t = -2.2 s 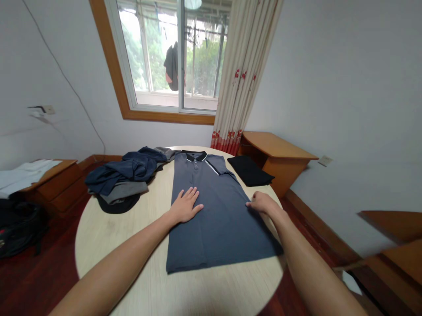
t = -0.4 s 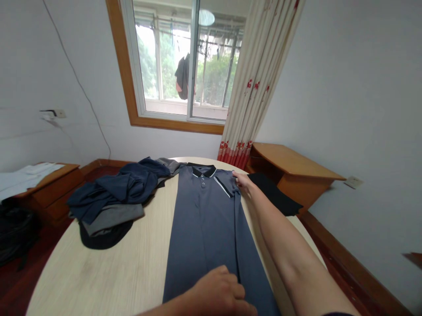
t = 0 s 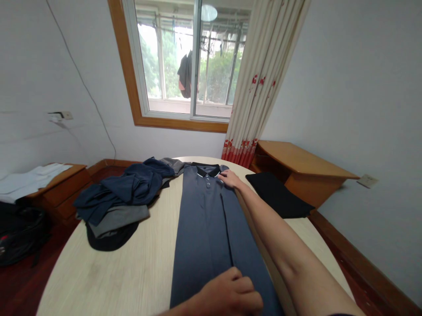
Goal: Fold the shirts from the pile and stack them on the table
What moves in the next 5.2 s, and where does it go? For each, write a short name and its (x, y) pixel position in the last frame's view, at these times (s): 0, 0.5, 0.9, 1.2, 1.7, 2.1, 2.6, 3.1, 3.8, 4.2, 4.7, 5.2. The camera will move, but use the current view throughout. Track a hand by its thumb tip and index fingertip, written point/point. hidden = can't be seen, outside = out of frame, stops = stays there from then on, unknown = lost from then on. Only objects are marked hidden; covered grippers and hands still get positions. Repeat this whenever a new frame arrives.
gray-blue polo shirt: (214, 233) (213, 230) (212, 230) (213, 240) (213, 240) (213, 240) (214, 244) (219, 223) (213, 232) (215, 252) stops
left hand: outside/(249, 315) outside outside outside/(255, 277) (242, 298)/(248, 267) (174, 235)/(185, 235) (179, 290)/(193, 290) (188, 206)/(187, 207) (186, 280)/(184, 251) (187, 213)/(180, 208) (187, 196)/(184, 188) (188, 197)/(184, 191)
right hand: (216, 175)/(218, 177) (217, 173)/(219, 169) (218, 167)/(220, 166) (220, 190)/(221, 181) (228, 213)/(227, 201) (249, 224)/(238, 210) (261, 291)/(247, 280) (259, 209)/(260, 217) (256, 269)/(263, 264) (239, 217)/(246, 217) (244, 205)/(238, 200) (245, 205)/(237, 198)

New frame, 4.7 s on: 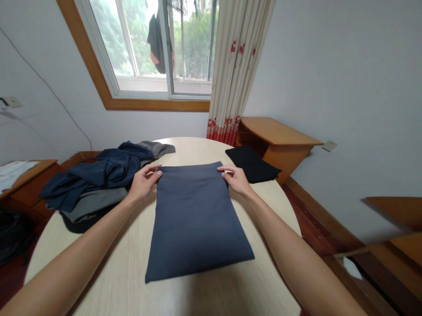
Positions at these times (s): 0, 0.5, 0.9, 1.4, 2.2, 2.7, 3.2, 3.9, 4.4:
gray-blue polo shirt: (196, 218) (195, 216) (195, 216) (195, 217) (194, 207) (194, 207) (194, 210) (194, 186) (193, 192)
left hand: (164, 173)/(162, 166) (165, 174)/(162, 169) (168, 173)/(164, 169) (186, 195)/(184, 181) (188, 205)/(188, 192) (178, 242)/(187, 220) (154, 226)/(168, 220) (163, 181)/(165, 180) (163, 203)/(162, 192)
right hand: (220, 174)/(215, 171) (222, 175)/(215, 170) (222, 178)/(216, 169) (201, 191)/(201, 178) (204, 186)/(202, 175) (212, 211)/(206, 195) (233, 218)/(222, 212) (225, 174)/(222, 179) (224, 188)/(222, 181)

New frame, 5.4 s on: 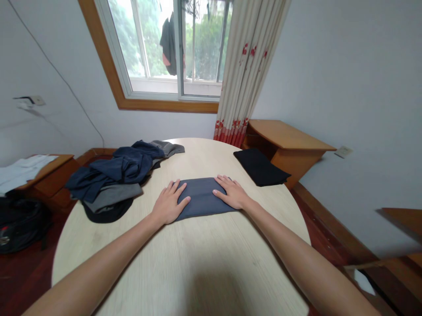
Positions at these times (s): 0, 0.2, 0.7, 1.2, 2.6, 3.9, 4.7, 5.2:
gray-blue polo shirt: (201, 197) (202, 199) (197, 255) (192, 252) (262, 173) stops
navy button-up shirt: (114, 168) (114, 168) (114, 168) (114, 168) (114, 168) (169, 189) (206, 238) (207, 253)
left hand: (189, 197)/(185, 184) (185, 194)/(181, 182) (181, 199)/(171, 204) (181, 194)/(179, 184) (195, 184)/(193, 186) (207, 229)/(219, 222) (189, 217)/(190, 211) (188, 208)/(188, 208)
right hand: (212, 191)/(213, 178) (216, 196)/(219, 183) (203, 211)/(216, 214) (204, 213)/(202, 202) unknown

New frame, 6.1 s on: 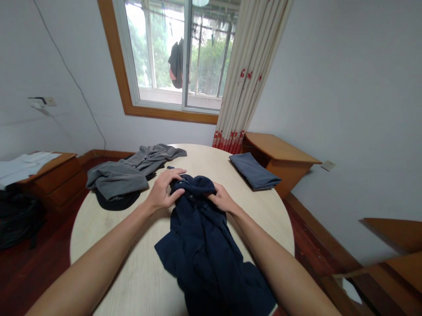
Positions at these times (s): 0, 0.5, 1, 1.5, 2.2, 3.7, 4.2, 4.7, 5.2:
navy button-up shirt: (203, 241) (203, 240) (205, 241) (207, 240) (205, 232) (206, 240) stops
left hand: (183, 189)/(183, 181) (180, 187)/(181, 180) (180, 191)/(180, 188) (172, 176)/(168, 178) (170, 177)/(164, 177) (186, 186)/(184, 181) (182, 180)/(179, 183) (179, 179)/(172, 188) (181, 180)/(175, 188)
right hand: (202, 191)/(199, 189) (213, 180)/(211, 177) (225, 178)/(221, 170) (212, 194)/(214, 180) (248, 175)/(245, 172) (217, 182)/(216, 180) (216, 179)/(215, 181) stops

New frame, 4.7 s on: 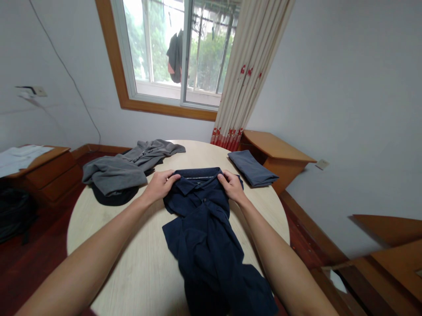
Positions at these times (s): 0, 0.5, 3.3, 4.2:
navy button-up shirt: (206, 235) (206, 235) (178, 162) (187, 171)
right hand: (218, 174)/(217, 179) (217, 174)/(216, 180) (237, 111)/(244, 103) (210, 189)/(208, 187)

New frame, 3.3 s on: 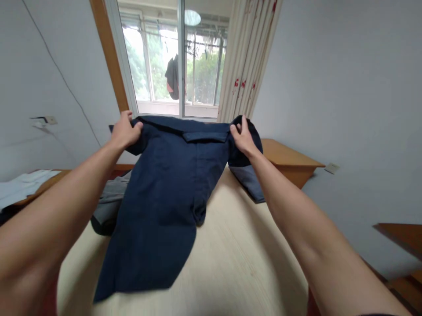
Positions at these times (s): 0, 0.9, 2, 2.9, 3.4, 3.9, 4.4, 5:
navy button-up shirt: (175, 184) (185, 192) (200, 197) (202, 204) (202, 212) (202, 219) (202, 225) (202, 225)
right hand: (231, 128)/(238, 118) (212, 208)/(210, 206) (223, 199)/(218, 194) (229, 209)/(230, 199) (239, 212)/(232, 205) unknown

